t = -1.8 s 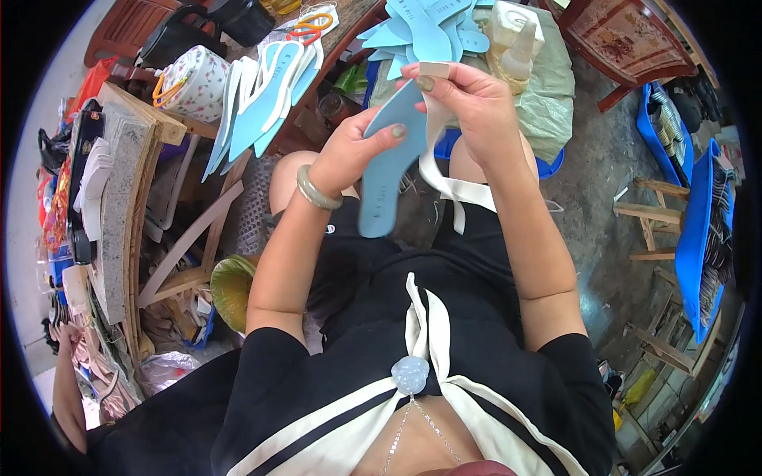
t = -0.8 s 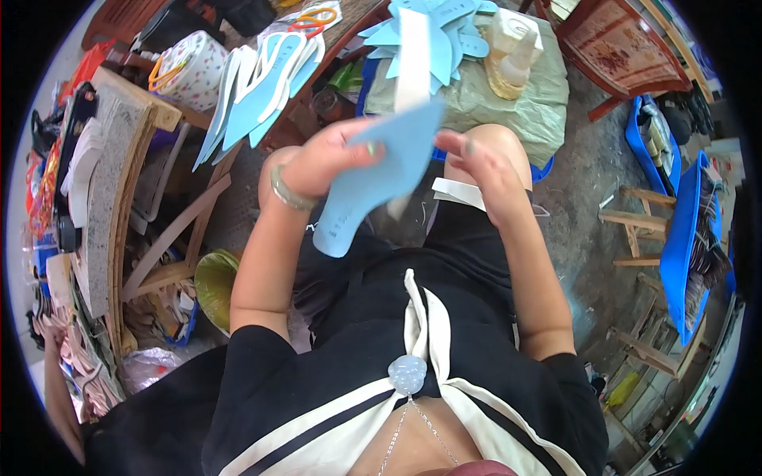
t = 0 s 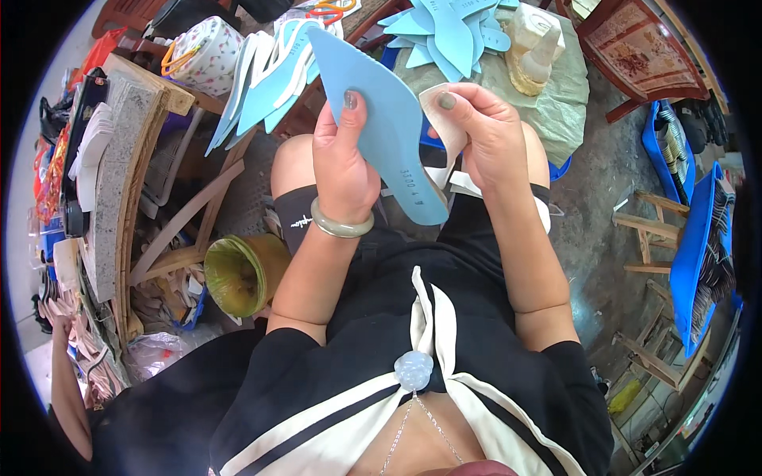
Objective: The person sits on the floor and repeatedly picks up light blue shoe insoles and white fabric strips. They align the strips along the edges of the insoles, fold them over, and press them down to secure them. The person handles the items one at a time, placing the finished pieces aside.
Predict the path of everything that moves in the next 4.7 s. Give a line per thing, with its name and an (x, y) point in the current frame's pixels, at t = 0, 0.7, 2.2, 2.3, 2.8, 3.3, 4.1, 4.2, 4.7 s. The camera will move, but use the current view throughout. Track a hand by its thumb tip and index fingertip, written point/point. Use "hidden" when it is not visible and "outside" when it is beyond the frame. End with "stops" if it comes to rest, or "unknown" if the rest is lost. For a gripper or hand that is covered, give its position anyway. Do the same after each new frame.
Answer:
light blue shoe insole: (383, 125) (379, 141) (341, 122) (349, 118) (383, 132) (335, 119) (258, 160) (257, 156) (387, 187)
white fabric strip: (450, 143) (435, 164) (385, 136) (388, 132) (405, 165) (389, 154) (372, 195) (370, 194) (403, 182)
left hand: (350, 101)/(364, 85) (348, 129)/(358, 105) (342, 122)/(378, 97) (353, 122)/(383, 90) (389, 138)/(412, 125) (365, 125)/(366, 96) (256, 168)/(296, 110) (261, 161)/(306, 113) (391, 195)/(391, 161)
right hand: (446, 98)/(435, 91) (442, 126)/(431, 121) (385, 151)/(382, 142) (383, 154)/(385, 144) (404, 116)/(405, 140) (414, 150)/(407, 117) (406, 209)/(398, 189) (398, 209)/(396, 187) (417, 193)/(422, 176)

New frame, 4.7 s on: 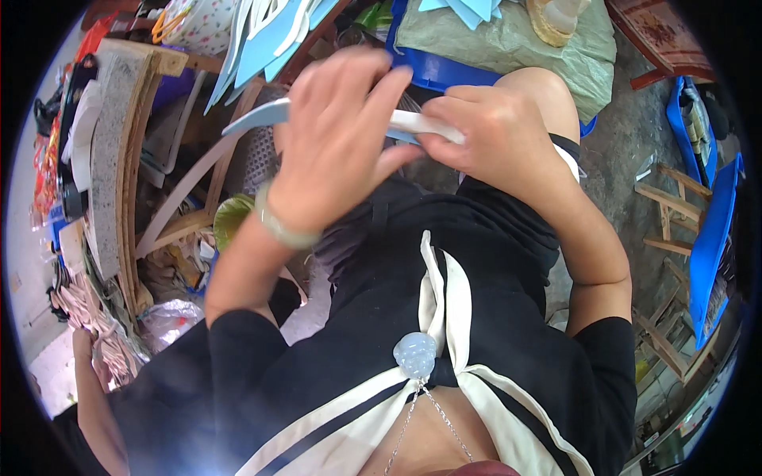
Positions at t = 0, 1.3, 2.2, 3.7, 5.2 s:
light blue shoe insole: (399, 129) (424, 108) (402, 116) (387, 111) (427, 106)
white fabric strip: (417, 123) (416, 12) (312, 37) (237, 62) (415, 31)
left hand: (404, 139)/(402, 99) (434, 44)/(456, 43) (377, 53)/(391, 48) (372, 63)/(388, 62) (441, 50)/(444, 59)
right hand: (434, 136)/(439, 116) (474, 18)/(459, 3) (411, 91)/(406, 74) (445, 96)/(434, 91) (454, 117)/(435, 125)

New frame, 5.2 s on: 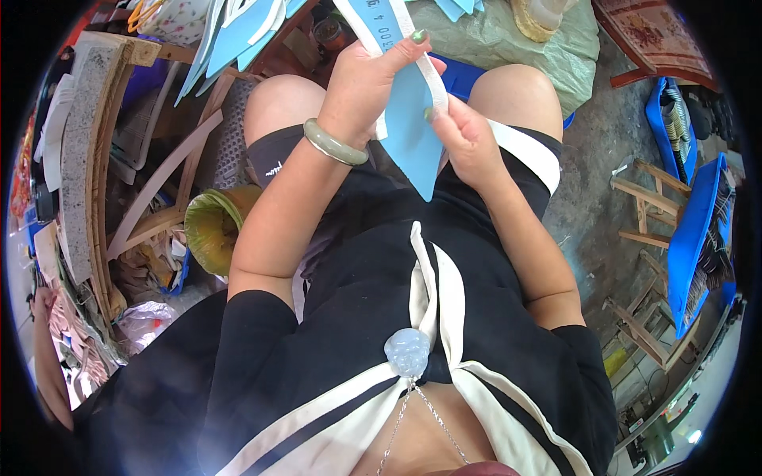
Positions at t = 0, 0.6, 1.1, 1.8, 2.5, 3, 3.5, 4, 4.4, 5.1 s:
light blue shoe insole: (407, 95) (399, 95) (365, 133) (404, 125) (400, 128) (405, 90) (408, 87) (440, 73) (440, 112) (429, 117)
white fabric strip: (399, 18) outside (448, 71) (464, 44) (446, 38) (480, 77) (484, 86) (494, 35) (474, 34) (486, 23)
left hand: (425, 38)/(427, 48) (398, 2)/(432, 28) (464, 120)/(450, 110) (446, 20)/(466, 69) (434, 35)/(443, 33) (418, 117)/(424, 85) (412, 102)/(414, 65) (458, 88)/(432, 62) (466, 47)/(463, 66) (379, 99)/(461, 117)
right hand: (434, 107)/(414, 115) (412, 138)/(389, 152) (448, 49)/(434, 48) (455, 63)/(459, 30) (445, 70)/(431, 57) (491, 104)/(461, 43) (472, 115)/(460, 52) (460, 41)/(493, 14) (488, 30)/(470, 26) (511, 27)/(496, 11)

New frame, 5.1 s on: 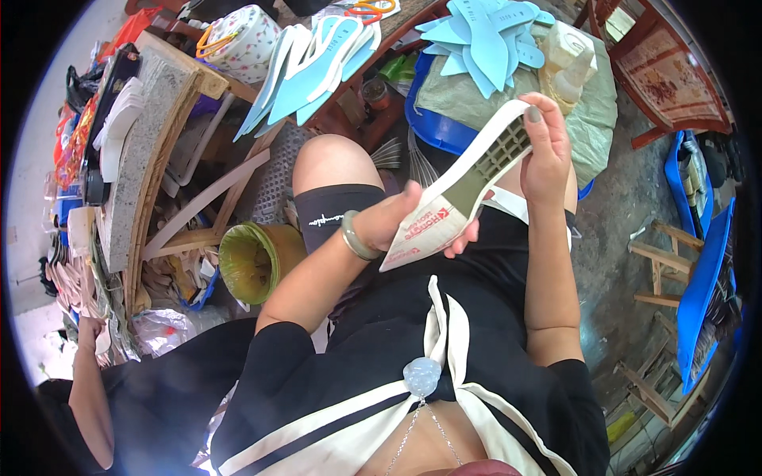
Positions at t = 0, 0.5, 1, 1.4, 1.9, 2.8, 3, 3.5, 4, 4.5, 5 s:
light blue shoe insole: (458, 193) (293, 49) (287, 74) stops
white fabric strip: (512, 109) (316, 17) (319, 23) stops
white fabric strip: (510, 205) (510, 205) (519, 203) (578, 180) (501, 186) (442, 163) (419, 140) (443, 148) (440, 136) (436, 173) (428, 188)
left hand: (419, 179)/(485, 194) (319, 70)/(293, 42) (488, 201)/(498, 184) (526, 188)/(537, 165) (471, 148)/(467, 131) (443, 163)/(444, 161) (425, 131)/(424, 134) (432, 127)/(438, 133) (429, 119)/(435, 128) (438, 128)/(443, 137) (428, 127)/(446, 136)
right hand: (531, 115)/(520, 99) (539, 178)/(540, 165) (523, 219)/(526, 210) (574, 192)/(577, 185) (497, 191)/(497, 167) (448, 184)/(452, 181) (426, 211)/(435, 213) (447, 150)/(445, 151) (424, 178)/(430, 173) (448, 151)/(451, 150) (449, 155)/(450, 147)

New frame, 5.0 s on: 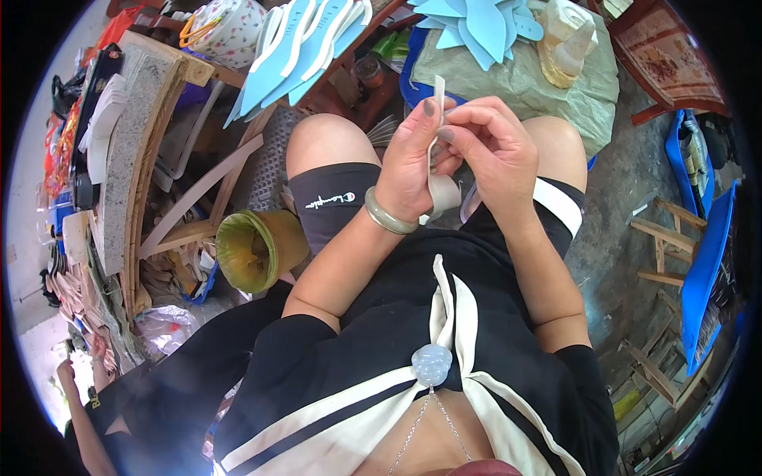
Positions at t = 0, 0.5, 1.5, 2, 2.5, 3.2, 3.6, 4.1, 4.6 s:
white fabric strip: (433, 161) (433, 181) (399, 156) (419, 175) (391, 137) (473, 124) (501, 139) (540, 134) (518, 138)
light blue shoe insole: hidden hidden hidden hidden hidden hidden hidden outside (425, 88)
left hand: (426, 99)/(446, 108) (418, 104)/(429, 118) (370, 72)/(389, 79) (395, 78)/(411, 90) (360, 57)/(374, 64) (450, 68)/(451, 43) (463, 5)/outside outside (408, 68)/(461, 85)
right hand: (450, 128)/(451, 119) (443, 137)/(445, 126) (445, 124)/(449, 120) (423, 110)/(429, 99) (435, 184)/(442, 175) (487, 122)/(483, 124) (507, 130)/(496, 127) (551, 115)/(543, 104) (519, 104)/(512, 93)

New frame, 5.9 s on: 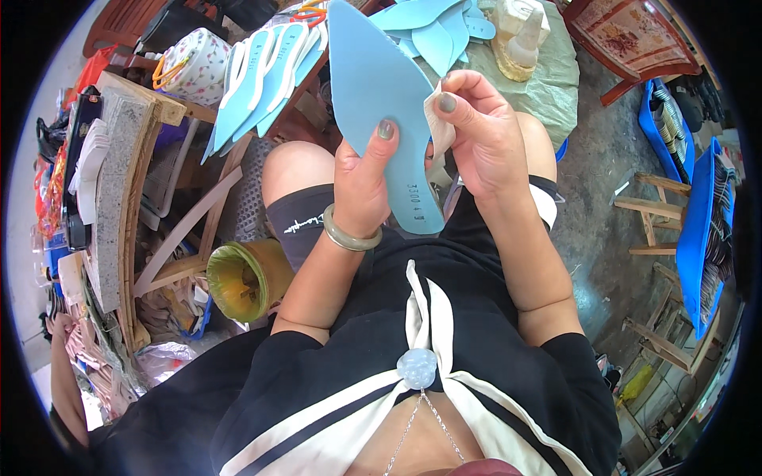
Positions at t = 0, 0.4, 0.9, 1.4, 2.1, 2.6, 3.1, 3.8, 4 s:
white fabric strip: (439, 137) (435, 147) (425, 141) (434, 105) (401, 115) (411, 133) (407, 137) (401, 133) (409, 140)
light blue shoe insole: (391, 117) (400, 110) (374, 107) (400, 107) (352, 122) (349, 115) (348, 119) (359, 109) (375, 116)
left hand: (381, 120)/(408, 112) (398, 126)/(404, 98) (368, 110)/(389, 72) (400, 131)/(405, 110) (317, 102)/(368, 63) (315, 107)/(373, 91) (311, 105)/(370, 91) (368, 113)/(396, 100) (374, 106)/(398, 86)
right hand: (446, 95)/(435, 92) (431, 109)/(422, 103) (427, 98)/(417, 79) (435, 105)/(437, 88) (414, 110)/(405, 96) (410, 122)/(395, 116) (412, 136)/(405, 125) (397, 153)/(392, 140) (407, 143)/(403, 135)

